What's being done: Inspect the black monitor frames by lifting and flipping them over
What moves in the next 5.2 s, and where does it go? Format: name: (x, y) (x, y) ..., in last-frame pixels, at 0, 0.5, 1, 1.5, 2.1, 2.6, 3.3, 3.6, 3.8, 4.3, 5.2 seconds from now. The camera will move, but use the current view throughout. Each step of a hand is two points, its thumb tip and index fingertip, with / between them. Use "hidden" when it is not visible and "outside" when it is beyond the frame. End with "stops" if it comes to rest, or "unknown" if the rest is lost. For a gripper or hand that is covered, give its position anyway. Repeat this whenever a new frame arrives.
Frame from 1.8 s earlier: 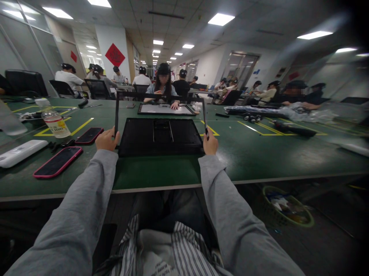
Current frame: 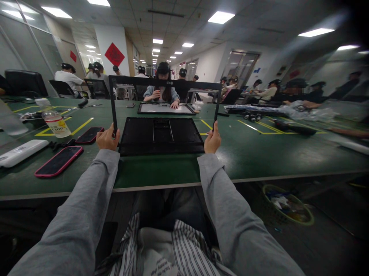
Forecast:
black monitor bezel frame: (164, 117) (162, 130) (162, 134) (162, 134) (162, 134) (163, 134) (162, 135) (162, 136) (167, 135) (191, 128) (162, 137)
black monitor back panel: (161, 135) (161, 135) (161, 135) (161, 135) (161, 135) (161, 135) (161, 135) (162, 136) (168, 135) (191, 128) (162, 137)
left hand: (118, 131)/(114, 124) (122, 136)/(119, 134) (124, 139)/(121, 138) (125, 141)/(121, 139) (124, 141)/(121, 139) (124, 141)/(120, 139) (124, 140)/(120, 139) (125, 140)/(121, 142) (136, 140)/(132, 144) unknown
right hand: (212, 132)/(217, 122) (204, 137)/(205, 130) (203, 139)/(204, 132) (203, 140)/(203, 134) (202, 140)/(202, 134) (202, 140)/(201, 134) (203, 139)/(201, 134) (204, 139)/(202, 135) (207, 137)/(203, 133) (206, 139)/(200, 136) (202, 139)/(204, 135)

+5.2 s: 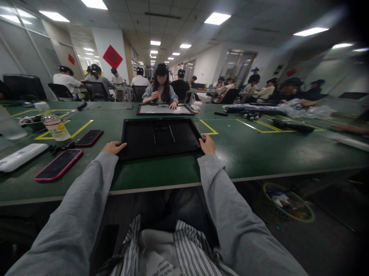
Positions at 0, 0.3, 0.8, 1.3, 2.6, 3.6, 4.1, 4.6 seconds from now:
black monitor bezel frame: (161, 138) (161, 138) (160, 135) (160, 121) (160, 137) stops
left hand: (125, 144)/(121, 149) (125, 143)/(122, 145) (122, 141)/(119, 140) (117, 134)/(114, 127) (123, 143)/(121, 145) (123, 141)/(120, 143) stops
right hand: (200, 140)/(202, 135) (203, 142)/(203, 137) (203, 139)/(203, 133) (209, 133)/(212, 124) (202, 142)/(201, 137) stops

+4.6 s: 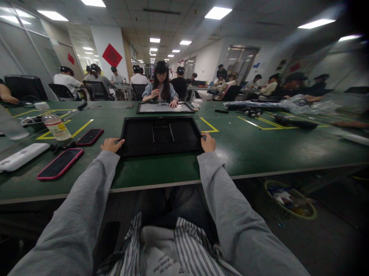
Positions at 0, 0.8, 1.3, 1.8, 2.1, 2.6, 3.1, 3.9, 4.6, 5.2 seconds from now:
black monitor bezel frame: (161, 136) (161, 136) (160, 126) (161, 132) (161, 135) stops
left hand: (124, 140)/(121, 140) (123, 141)/(123, 140) (120, 135)/(119, 130) (123, 138)/(124, 135) (123, 140)/(124, 138) (124, 140)/(124, 139) (124, 140)/(123, 139) (124, 141)/(122, 142) stops
right hand: (203, 139)/(202, 135) (203, 140)/(202, 134) (207, 133)/(208, 125) (205, 136)/(204, 129) (204, 138)/(202, 132) stops

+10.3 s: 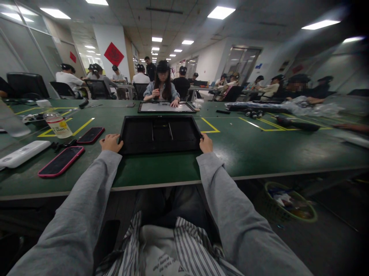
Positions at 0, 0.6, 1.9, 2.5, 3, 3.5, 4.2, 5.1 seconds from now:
black monitor bezel frame: (161, 134) (161, 118) (161, 134) (161, 135) (161, 134) (162, 117) (161, 134) (161, 134)
left hand: (122, 141)/(122, 135) (117, 132)/(119, 124) (122, 141)/(122, 133) (123, 141)/(121, 134) (123, 140)/(118, 132) (116, 131)/(111, 122) (121, 138)/(122, 135) (123, 139)/(121, 135)
right hand: (202, 139)/(201, 133) (210, 131)/(212, 120) (201, 139)/(201, 133) (202, 140)/(201, 133) (201, 139)/(201, 132) (210, 131)/(212, 121) (201, 138)/(200, 131) (202, 137)/(200, 132)

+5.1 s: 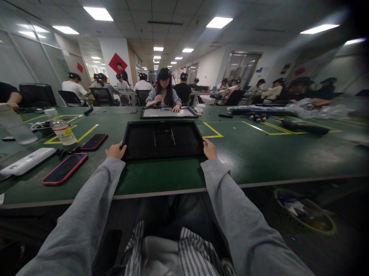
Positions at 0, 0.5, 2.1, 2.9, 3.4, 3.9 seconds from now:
black monitor bezel frame: (164, 140) (164, 140) (181, 138) (166, 138) (164, 137) (165, 125)
black monitor back panel: (164, 140) (164, 140) (181, 138) (166, 139) stops
left hand: (126, 145)/(124, 142) (125, 146)/(124, 142) (154, 143)/(151, 144) (132, 146)/(129, 140) (126, 142)/(125, 139) (124, 137)/(122, 129)
right hand: (205, 143)/(203, 138) (206, 142)/(204, 137) (211, 142)/(208, 138) (208, 145)/(208, 139) (206, 144)/(205, 137) (212, 140)/(215, 129)

